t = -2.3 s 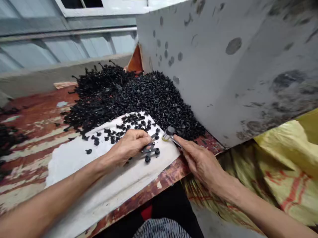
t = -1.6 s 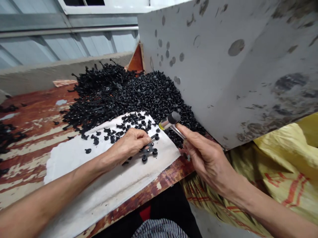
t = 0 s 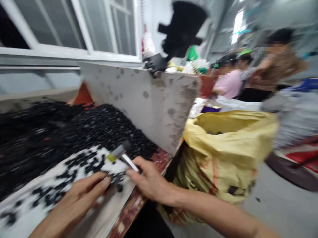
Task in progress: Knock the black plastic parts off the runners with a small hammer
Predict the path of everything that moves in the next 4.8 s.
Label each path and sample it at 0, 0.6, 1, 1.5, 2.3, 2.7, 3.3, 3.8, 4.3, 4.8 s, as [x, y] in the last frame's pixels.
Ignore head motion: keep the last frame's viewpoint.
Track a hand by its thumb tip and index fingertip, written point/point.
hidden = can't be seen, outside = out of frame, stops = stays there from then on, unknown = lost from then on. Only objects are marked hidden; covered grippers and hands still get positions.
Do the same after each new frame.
small hammer with yellow and black tips: [127, 161] [120, 164] [122, 159] [122, 160] [126, 167] stops
black branched plastic piece: hidden [105, 186] [93, 203] [90, 196] [93, 199] [94, 199] [100, 200] [95, 197] stops
right hand: [128, 173]/[129, 175] [124, 171]/[124, 177] [131, 163]/[126, 162] [130, 165]/[124, 163] [134, 173]/[129, 174] [136, 175]/[130, 173] stops

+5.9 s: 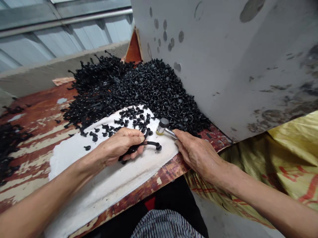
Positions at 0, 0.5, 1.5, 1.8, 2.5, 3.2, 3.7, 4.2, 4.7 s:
small hammer with yellow and black tips: [170, 133] [170, 133] [157, 112] [162, 112] [166, 129] [135, 146] [129, 146] [124, 146] [118, 146]
black branched plastic piece: [139, 145] [139, 145] [139, 147] [139, 147] [144, 151] hidden hidden hidden hidden
black branched plastic piece: hidden hidden hidden hidden hidden hidden hidden [73, 123] [92, 159]
left hand: [149, 139]/[142, 151] [149, 139]/[143, 150] [144, 141]/[141, 149] [143, 142]/[141, 149] [144, 147]/[142, 153] outside [82, 126]/[81, 121] [60, 123]/[59, 130] [68, 166]/[77, 172]
right hand: [180, 144]/[170, 139] [180, 143]/[172, 141] [175, 129]/[155, 105] [173, 132]/[154, 112] [169, 138]/[160, 125] [120, 155]/[140, 153] unknown

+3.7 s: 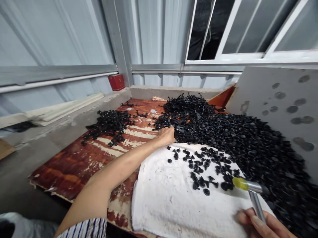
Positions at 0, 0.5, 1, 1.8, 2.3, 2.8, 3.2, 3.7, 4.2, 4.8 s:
small hammer with yellow and black tips: [257, 206] [250, 201] [244, 196] [232, 200] [227, 194] [228, 198] [222, 190] [207, 176] [211, 177] [203, 172]
black branched plastic piece: hidden [185, 140] [207, 185] [205, 212] [186, 201] [188, 196] [193, 196] [181, 187] [181, 182] [182, 181]
left hand: [173, 138]/[173, 135] [177, 135]/[175, 139] [192, 177]/[183, 182] [204, 219]/[197, 222] [199, 202]/[185, 206] [195, 194]/[190, 200] [198, 195]/[196, 199] [190, 187]/[180, 191] [192, 183]/[183, 184] [188, 180]/[182, 184]

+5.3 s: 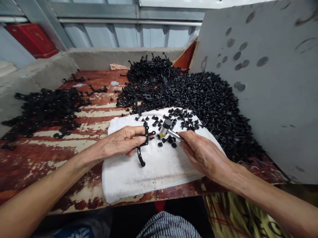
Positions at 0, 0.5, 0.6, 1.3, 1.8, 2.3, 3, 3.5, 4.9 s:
small hammer with yellow and black tips: [174, 135] [166, 131] [166, 131] [178, 138] [171, 137] [177, 138] [181, 144] [182, 155] [160, 128]
black branched plastic piece: [144, 142] [146, 144] [145, 144] [149, 151] [146, 151] [143, 151] [137, 147] stops
left hand: [149, 140]/[148, 145] [148, 142]/[147, 147] [147, 142]/[146, 147] [154, 146]/[149, 152] [152, 147]/[146, 154] [148, 146]/[144, 153] [145, 144]/[139, 149] [144, 144]/[138, 151] [142, 144]/[135, 148]
right hand: [185, 144]/[180, 143] [176, 140]/[172, 141] [175, 139]/[172, 140] [190, 149]/[183, 146] [185, 149]/[177, 148] [188, 150]/[181, 149] [189, 153]/[181, 151] [188, 163]/[180, 161] [177, 146]/[159, 128]

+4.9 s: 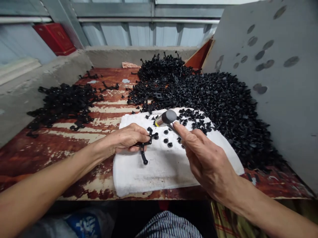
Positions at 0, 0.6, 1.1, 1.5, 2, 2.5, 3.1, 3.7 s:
small hammer with yellow and black tips: [173, 127] [175, 127] [172, 122] [176, 127] [194, 138] [201, 150] stops
black branched plastic piece: [146, 143] [146, 144] [151, 149] [160, 148] [159, 143] stops
left hand: [153, 142]/[146, 145] [151, 142]/[146, 146] [158, 147]/[150, 151] [159, 144]/[154, 136] [166, 143]/[154, 141] [159, 140]/[153, 137] stops
right hand: [189, 146]/[172, 126] [187, 147]/[168, 127] [173, 135]/[168, 136] [171, 137]/[179, 143] [186, 143]/[189, 150] [196, 153]/[197, 159] [196, 153]/[195, 159] [195, 153]/[194, 159]

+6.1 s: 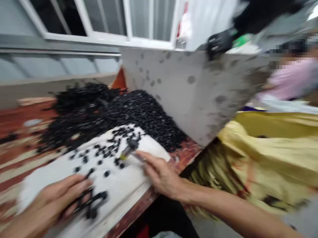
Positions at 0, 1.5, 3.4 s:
small hammer with yellow and black tips: [138, 155] [138, 160] [107, 167]
right hand: [145, 166]/[132, 152] [142, 166]/[135, 154] [133, 175]/[111, 162]

